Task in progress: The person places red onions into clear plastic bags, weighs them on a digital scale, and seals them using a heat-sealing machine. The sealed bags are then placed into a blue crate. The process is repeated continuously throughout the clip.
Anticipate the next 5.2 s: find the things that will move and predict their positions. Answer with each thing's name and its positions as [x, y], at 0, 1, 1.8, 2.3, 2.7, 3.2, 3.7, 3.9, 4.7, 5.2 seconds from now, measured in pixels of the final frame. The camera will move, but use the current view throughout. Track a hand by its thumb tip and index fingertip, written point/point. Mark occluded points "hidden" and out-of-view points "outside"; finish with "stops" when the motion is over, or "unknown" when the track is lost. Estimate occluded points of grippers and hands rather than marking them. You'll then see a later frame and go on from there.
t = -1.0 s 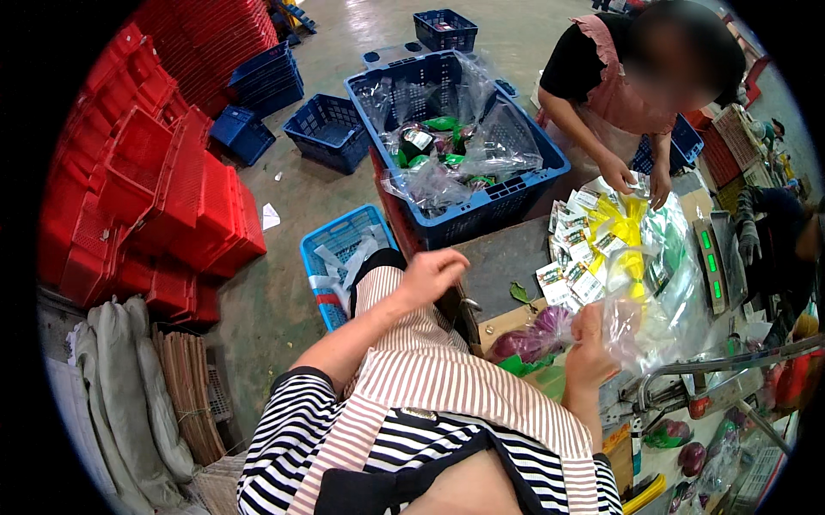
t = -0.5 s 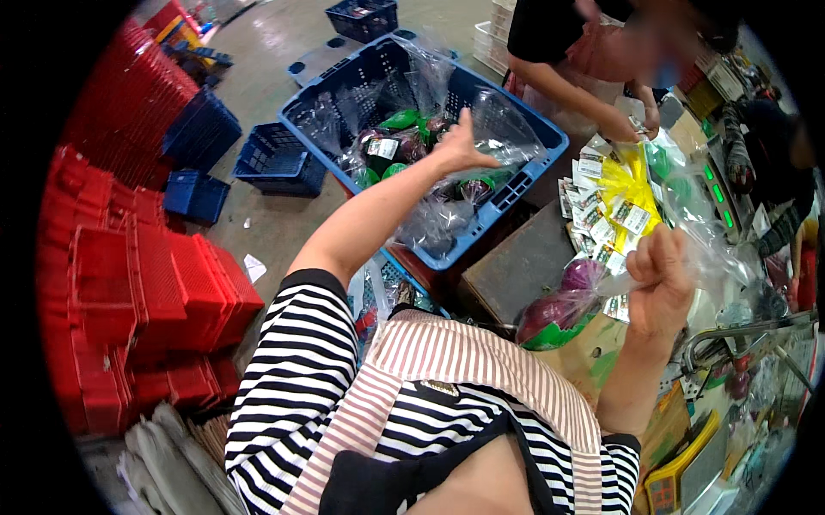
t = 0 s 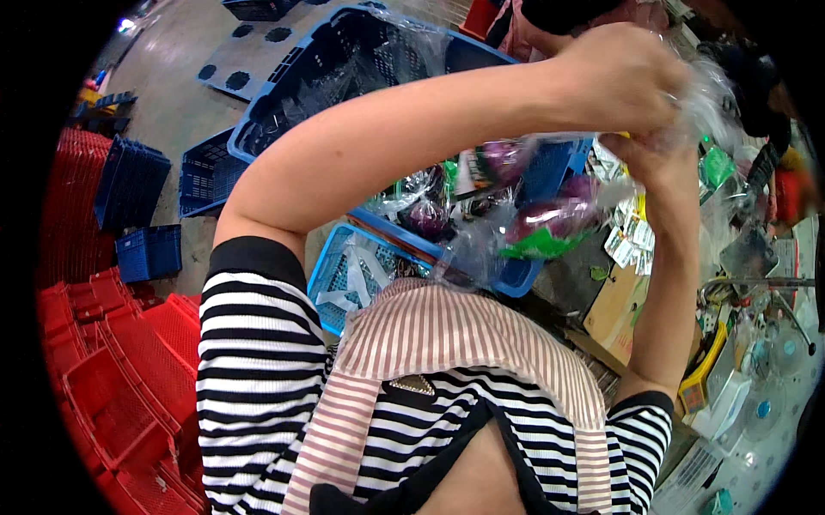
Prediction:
clear bag of red onions: [552, 225] [597, 296] [604, 307] [605, 299] [609, 298] [615, 315] [594, 324] [591, 324] [594, 320] [599, 327]
clear bag of red onions: [496, 165] [580, 256] [584, 255] [584, 236] [591, 265] [618, 255] [623, 265] [624, 265] [621, 252] [618, 243]
clear bag of red onions: hidden hidden [487, 191] [627, 200] [573, 208] [569, 281] [571, 259] [571, 255] [564, 274] [552, 292]
clear bag of red onions: hidden hidden hidden hidden [510, 153] [510, 153] [501, 157] [503, 158] [581, 173] [560, 243]
left hand: [638, 125]/[640, 117] [700, 218]/[702, 208] [518, 133]/[513, 132] [722, 200]/[712, 189] [647, 144]/[625, 154] [470, 139]/[469, 139] [474, 191]/[470, 190] [479, 184]/[475, 182] [723, 294]/[710, 287] [505, 137]/[490, 104]
right hand: [629, 130]/[648, 99] [649, 223]/[674, 186] [677, 271]/[685, 264] [677, 261]/[672, 231] [717, 292]/[701, 286] [706, 299]/[699, 282] [701, 307]/[692, 289] [686, 304]/[685, 290] [686, 305]/[681, 268] [667, 290]/[666, 271]

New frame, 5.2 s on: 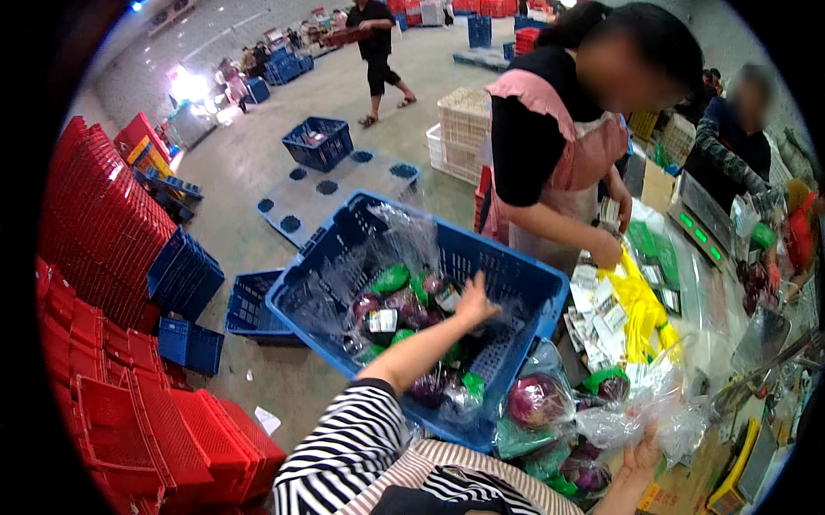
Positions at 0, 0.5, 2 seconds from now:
clear bag of red onions: [536, 400] [557, 374] [553, 379]
clear bag of red onions: [438, 290] [501, 314] [581, 357]
clear bag of red onions: [407, 305] [407, 305] [480, 355]
left hand: [500, 305]/[486, 275] [514, 227]/[510, 237] [588, 331]/[589, 319]
right hand: [653, 422]/[657, 401] [648, 406]/[657, 381] [657, 414]/[657, 365]

